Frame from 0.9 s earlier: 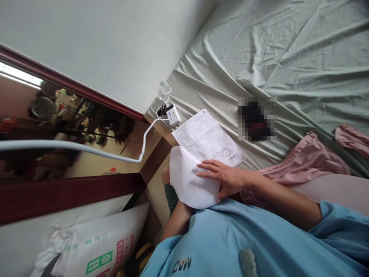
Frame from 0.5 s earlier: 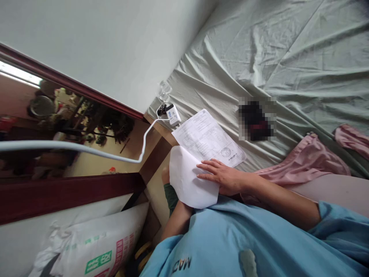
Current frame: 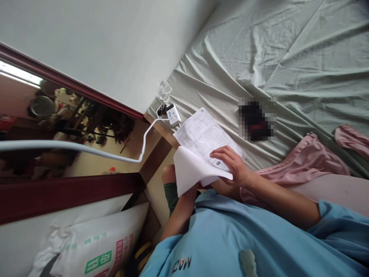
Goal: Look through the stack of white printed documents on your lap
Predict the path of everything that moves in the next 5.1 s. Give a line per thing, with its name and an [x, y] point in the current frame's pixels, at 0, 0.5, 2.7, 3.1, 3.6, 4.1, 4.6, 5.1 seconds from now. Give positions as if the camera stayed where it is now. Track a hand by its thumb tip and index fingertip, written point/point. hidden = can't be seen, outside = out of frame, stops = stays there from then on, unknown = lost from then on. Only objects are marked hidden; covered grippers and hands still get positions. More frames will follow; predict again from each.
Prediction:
stack of white printed documents: [203, 158] hidden [212, 160] [211, 161] [208, 163] [211, 163] [215, 168] [222, 165]
right hand: [215, 172]/[209, 159] [233, 142]/[233, 132] [229, 138]/[229, 131] [231, 129]/[225, 122] [211, 122]/[212, 117] [214, 136]/[217, 141] [218, 142]/[223, 147] unknown

